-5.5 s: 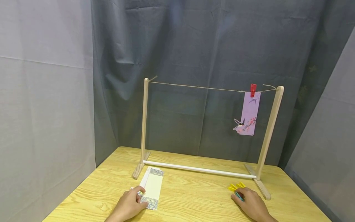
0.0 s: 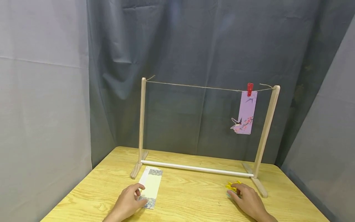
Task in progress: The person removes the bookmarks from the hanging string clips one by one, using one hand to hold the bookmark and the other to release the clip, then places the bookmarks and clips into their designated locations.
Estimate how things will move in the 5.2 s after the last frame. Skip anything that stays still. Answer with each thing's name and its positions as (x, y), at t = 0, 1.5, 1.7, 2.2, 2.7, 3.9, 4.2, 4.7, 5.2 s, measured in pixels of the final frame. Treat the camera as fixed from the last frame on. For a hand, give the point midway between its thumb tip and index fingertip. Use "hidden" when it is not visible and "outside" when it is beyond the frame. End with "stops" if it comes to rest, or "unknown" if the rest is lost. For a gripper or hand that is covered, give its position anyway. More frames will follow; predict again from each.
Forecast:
left hand: (153, 193) (162, 184) (165, 182) (168, 175) (171, 172) (182, 160) (182, 159) (184, 155) (191, 153)
right hand: (232, 187) (238, 175) (240, 174) (241, 170) (242, 165) (250, 152) (251, 150) (254, 143) (258, 135)

